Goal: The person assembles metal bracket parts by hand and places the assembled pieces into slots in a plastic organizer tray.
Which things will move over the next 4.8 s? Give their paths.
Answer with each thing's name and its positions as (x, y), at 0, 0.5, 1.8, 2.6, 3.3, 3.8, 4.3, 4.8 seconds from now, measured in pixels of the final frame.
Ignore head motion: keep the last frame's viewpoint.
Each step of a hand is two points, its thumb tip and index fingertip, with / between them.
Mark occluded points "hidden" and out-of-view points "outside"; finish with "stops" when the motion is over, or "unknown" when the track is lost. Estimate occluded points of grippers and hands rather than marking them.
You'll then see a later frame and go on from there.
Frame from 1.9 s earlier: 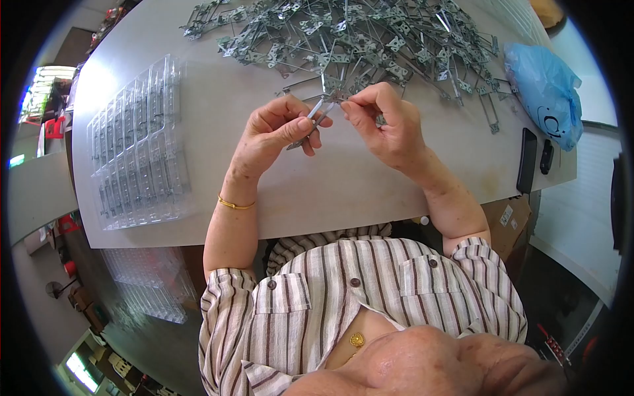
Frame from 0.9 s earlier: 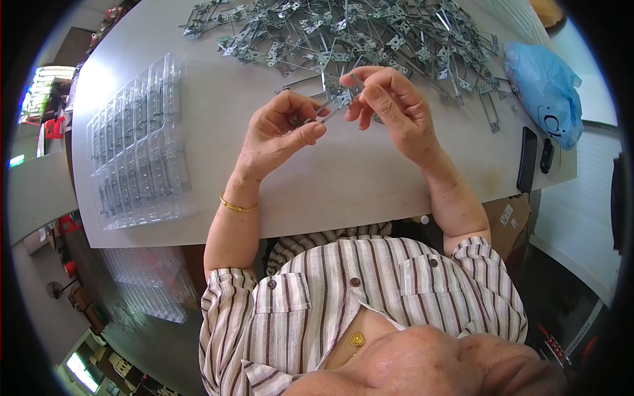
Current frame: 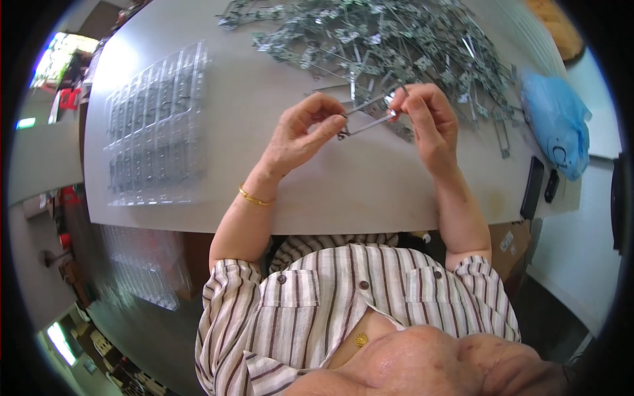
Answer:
metal wire bracket with hinge plates: (369, 113) (364, 120) (373, 118) (358, 140) (360, 134) (361, 133) (354, 141) (357, 143)
clear plastic slotted tray: (144, 265) (144, 265) (144, 265) (144, 265) (144, 253) (140, 257) (125, 272) (107, 180)
left hand: (341, 122)/(345, 115) (343, 125)/(341, 124) (342, 119)/(340, 112) (112, 265)/(111, 264) (144, 273)/(139, 270) (140, 278)/(140, 277) (126, 293)/(127, 294) (101, 189)/(103, 192)
right hand: (414, 102)/(404, 104) (408, 99)/(399, 103) (407, 94)/(398, 98) (382, 103)/(377, 112) (377, 101)/(374, 108) (378, 100)/(375, 107) (368, 106)/(365, 114) (370, 106)/(369, 115)

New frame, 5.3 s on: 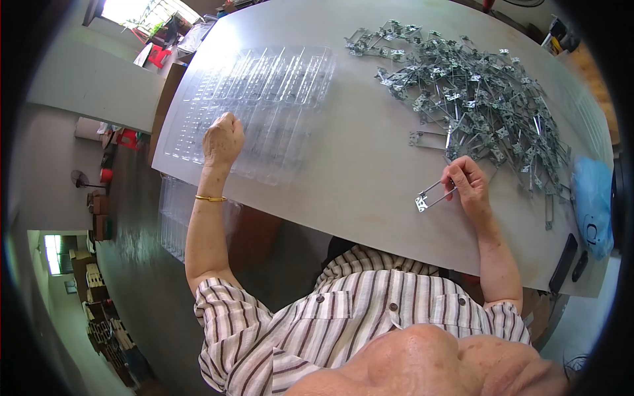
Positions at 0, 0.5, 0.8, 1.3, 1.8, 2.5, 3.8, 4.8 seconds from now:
metal wire bracket with hinge plates: (436, 194) (434, 197) (435, 197) (434, 198) (429, 187) (421, 186) (202, 144) (183, 139)
thin metal pin tool: hidden hidden hidden (447, 164) (448, 166) (443, 174) (431, 172) (429, 174)
clear plastic slotted tray: (250, 111) (258, 110) (258, 109) (259, 110) (265, 110) stops
left hand: (235, 121)/(232, 126) (239, 123)/(238, 127) (240, 122)/(239, 127) (242, 124)/(240, 126) (306, 149)/(308, 143) (406, 185)/(406, 179) (200, 131)/(199, 132) (179, 140)/(178, 143)
right hand: (453, 167)/(450, 174) (453, 168)/(449, 176) (453, 168)/(449, 176) (452, 169)/(449, 176) (452, 171)/(447, 176) (449, 182)/(441, 182) (438, 177)/(433, 182) (435, 177)/(432, 184)

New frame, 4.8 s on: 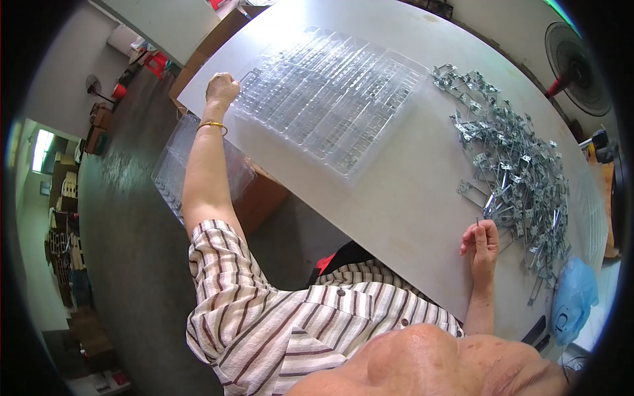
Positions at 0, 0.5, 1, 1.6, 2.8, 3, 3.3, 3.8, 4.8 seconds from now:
metal wire bracket with hinge plates: (244, 82) (241, 87) (243, 86) (283, 85) stops
thin metal pin tool: (477, 222) (475, 224) (475, 224) (472, 224) (479, 219) (478, 220) (476, 219) (479, 221) (505, 211)
metal wire bracket with hinge plates: hidden hidden hidden hidden hidden hidden hidden (494, 104) (499, 203)
left hand: (236, 82)/(232, 84) (224, 89)/(222, 88) (224, 92)/(226, 93) (291, 55)/(288, 47) (477, 133)/(474, 128) (483, 124)/(471, 116) (484, 127)/(471, 114) (498, 116)/(490, 103) (492, 215)/(502, 196)
right hand: (482, 227)/(476, 231) (480, 229)/(474, 232) (480, 228)/(473, 233) (478, 229)/(473, 231) (478, 228)/(478, 229) (478, 229)/(477, 230) (477, 229)/(476, 229) (481, 229)/(478, 230) (503, 219)/(505, 216)

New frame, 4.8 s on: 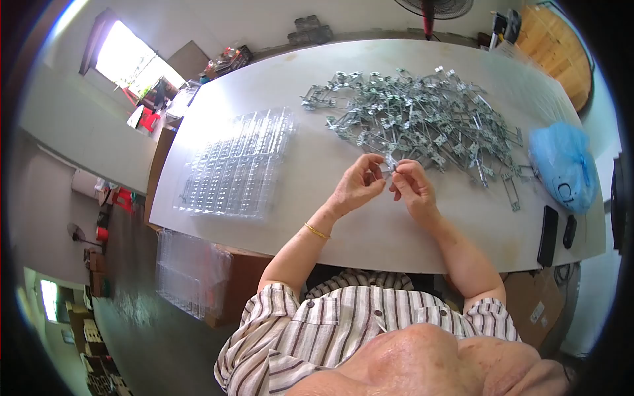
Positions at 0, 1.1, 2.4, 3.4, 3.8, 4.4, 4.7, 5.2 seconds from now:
thin metal pin tool: (392, 170) (390, 169) (385, 170) (367, 143) (366, 147) (367, 149) stops
metal wire bracket with hinge plates: (382, 168) (369, 186) (359, 176) (348, 167) (349, 168) (352, 170) stops
left hand: (384, 182)/(384, 159) (363, 171)/(370, 180) (354, 165)/(362, 170) (342, 157)/(352, 161) (345, 157)/(353, 161) (351, 161)/(354, 163) stops
right hand: (396, 178)/(396, 174) (392, 178)/(390, 176) (389, 179)/(385, 177) (373, 147)/(371, 142) (375, 153)/(372, 147) (373, 154)/(374, 153) stops

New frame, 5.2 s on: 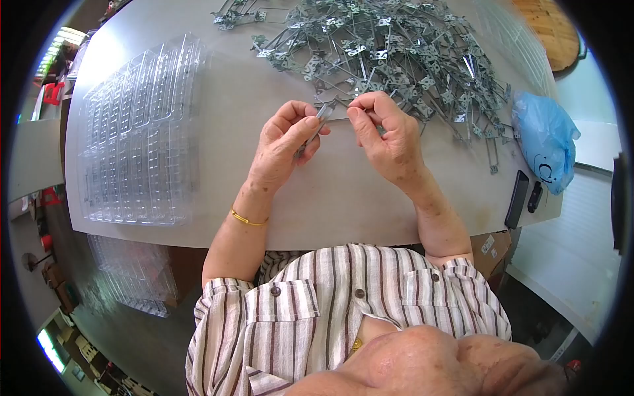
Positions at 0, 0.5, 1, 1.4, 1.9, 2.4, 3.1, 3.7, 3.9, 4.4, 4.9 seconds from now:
thin metal pin tool: (344, 103) (347, 109) (342, 111) (358, 100) (341, 103) (341, 104) (344, 108) (352, 107) (378, 93) (344, 109) (348, 112)
metal wire bracket with hinge plates: (314, 129) (331, 122) (339, 131) (314, 133) (306, 124) (308, 126) (326, 127) (343, 144) (314, 136) stops
left hand: (310, 115)/(316, 115) (323, 125)/(323, 121) (336, 142)/(331, 130) (312, 124)/(322, 124) (295, 113)/(309, 115) (303, 117)/(310, 115) (319, 130)/(321, 125) (331, 151)/(334, 145) (308, 123)/(319, 127) (303, 118)/(316, 124) (309, 122)/(319, 121)
right hand: (356, 110)/(355, 108) (354, 112)/(357, 109) (350, 114)/(351, 116) (364, 103)/(363, 102) (352, 112)/(350, 108) (354, 116)/(353, 111) (359, 104)/(341, 113) (357, 107)/(354, 118) (372, 99)/(370, 100) (353, 118)/(362, 115) (358, 117)/(367, 126)

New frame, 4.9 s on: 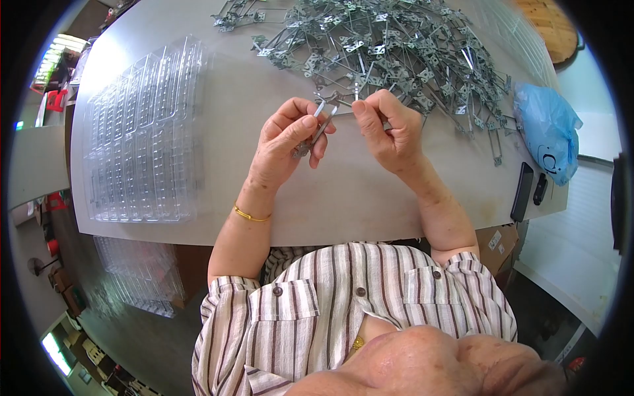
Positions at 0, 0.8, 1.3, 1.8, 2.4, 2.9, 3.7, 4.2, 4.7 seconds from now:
thin metal pin tool: (346, 103) (357, 90) (341, 103) (344, 102) (346, 103) (341, 107) (341, 94) (340, 97) (342, 100)
metal wire bracket with hinge plates: (315, 127) (332, 111) (312, 111) (326, 133) (329, 133) (336, 131) (311, 124) (314, 128) (315, 129)
left hand: (308, 114)/(319, 113) (307, 116)/(315, 99) (316, 126)/(312, 88) (320, 122)/(334, 116) (328, 127)/(339, 120) (343, 135)/(339, 125) (303, 109)/(327, 113) (311, 115)/(328, 114) (320, 120)/(327, 119)
right hand: (355, 107)/(364, 117) (374, 92)/(363, 95) (355, 99)/(348, 104) (355, 110)/(361, 105) (356, 110)/(364, 107) (352, 114)/(344, 110) (351, 105)/(351, 100) (351, 108)/(351, 104) (352, 111)/(356, 106)

